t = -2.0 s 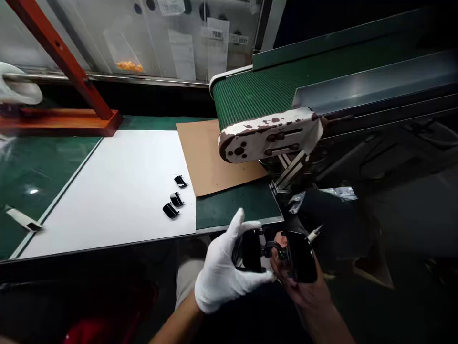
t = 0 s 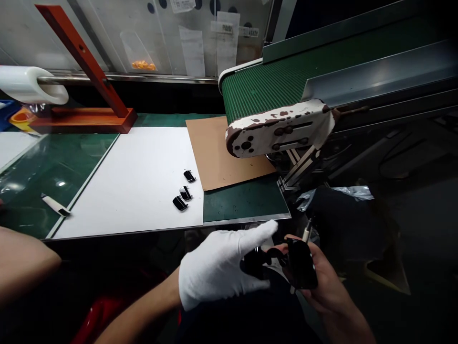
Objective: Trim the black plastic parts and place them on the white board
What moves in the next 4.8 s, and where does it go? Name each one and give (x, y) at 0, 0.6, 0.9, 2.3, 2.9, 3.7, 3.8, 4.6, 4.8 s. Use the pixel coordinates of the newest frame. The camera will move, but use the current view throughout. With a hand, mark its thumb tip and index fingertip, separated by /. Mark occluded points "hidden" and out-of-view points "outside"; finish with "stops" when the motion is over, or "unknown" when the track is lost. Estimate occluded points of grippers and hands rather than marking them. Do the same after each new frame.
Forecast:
glossy black plastic part: (253, 263) (257, 275) (264, 271) hidden (221, 179) stops
glossy black plastic part: (301, 263) (307, 271) (297, 263) (285, 231) (267, 236) (262, 239) (261, 240) (261, 274) (259, 261)
black plastic runner: (276, 255) (283, 272) (279, 262) (281, 246) (279, 235) (276, 234) (274, 235) (273, 270) (271, 258)
white-handled trimming knife: (306, 233) (288, 236) (285, 232) (306, 236) (290, 232) (298, 232) (299, 233) (275, 241) (281, 237)
left hand: (269, 284)/(283, 223) (290, 312)/(268, 237) (307, 324)/(267, 227) unknown
right hand: (284, 267)/(278, 263) (284, 257)/(282, 266) (276, 249)/(273, 254) (288, 237)/(287, 246) (281, 234)/(274, 242) (282, 228)/(268, 232) (276, 231)/(270, 233) (269, 246)/(259, 261) (269, 237)/(261, 252)

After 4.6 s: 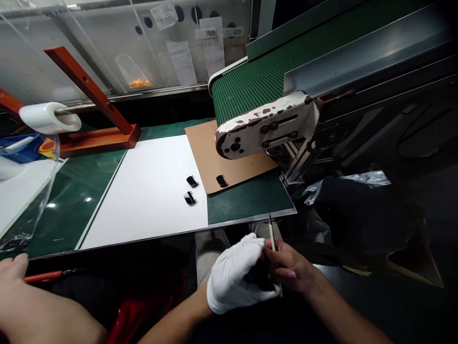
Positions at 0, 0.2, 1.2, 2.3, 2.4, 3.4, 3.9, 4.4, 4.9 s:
glossy black plastic part: (258, 271) (257, 259) (260, 239) (269, 258) (269, 258) (265, 254) (269, 255) (265, 256) (274, 257)
black plastic runner: (270, 268) (269, 255) (331, 213) hidden hidden hidden hidden hidden hidden
white-handled trimming knife: (272, 238) (278, 234) (345, 222) (279, 243) (279, 243) (279, 248) (280, 247) (290, 253) (282, 246)
left hand: (273, 286)/(259, 243) (268, 267)/(260, 234) (283, 262)/(256, 205) (295, 284)/(265, 211) (295, 284)/(265, 211) (290, 279)/(262, 214) (295, 283)/(260, 210) (296, 300)/(257, 212) (300, 288)/(268, 212)
right hand: (263, 244)/(259, 259) (264, 235)/(260, 250) (336, 221)/(322, 222) (275, 317)/(280, 255) (274, 314)/(280, 255) (272, 302)/(283, 255) (279, 316)/(275, 251) (295, 247)/(296, 265) (279, 327)/(280, 258)

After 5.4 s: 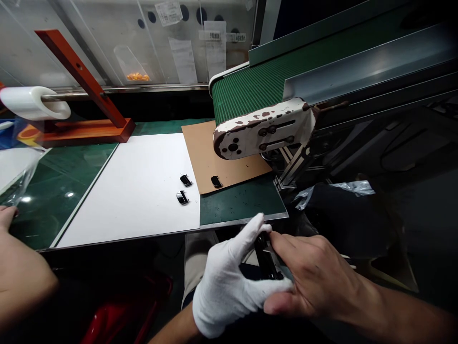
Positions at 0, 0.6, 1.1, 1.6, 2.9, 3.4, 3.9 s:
glossy black plastic part: (266, 257) (261, 252) (258, 252) (259, 249) (253, 238) (260, 241) (262, 246)
white-handled trimming knife: (273, 249) (270, 245) (267, 247) (266, 247) (294, 259) (284, 253) (316, 236)
left hand: (290, 287)/(263, 216) (284, 278)/(259, 211) (285, 276)/(258, 213) (281, 269)/(258, 214) (258, 237)/(244, 199) (260, 239)/(256, 210) (280, 268)/(253, 207)
right hand: (269, 311)/(269, 255) (265, 306)/(267, 252) (261, 303)/(261, 237) (261, 291)/(265, 251) (270, 251)/(270, 246) (275, 246)/(269, 249) (288, 248)/(292, 231)

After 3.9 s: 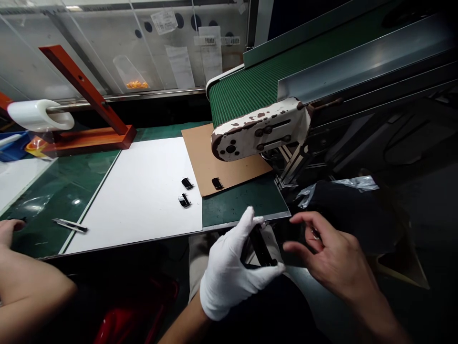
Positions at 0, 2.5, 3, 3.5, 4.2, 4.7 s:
glossy black plastic part: (217, 183) hidden (253, 234) (254, 236) (244, 234) (241, 233)
glossy black plastic part: (260, 246) (148, 207) (148, 207) hidden hidden hidden
white-handled trimming knife: (315, 234) (280, 232) (268, 225) (266, 222) (260, 226) (256, 231)
right hand: (287, 247)/(292, 230) (273, 238)/(271, 237) (253, 272)/(272, 239) (255, 274)/(269, 238) (252, 267)/(265, 232) (250, 264)/(264, 236)

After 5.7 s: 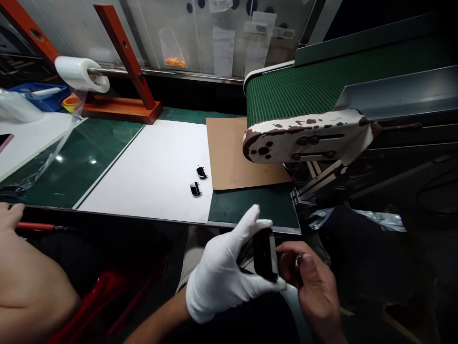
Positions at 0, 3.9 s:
glossy black plastic part: (264, 254) (169, 205)
left hand: (284, 294)/(257, 205) (270, 286)/(264, 228)

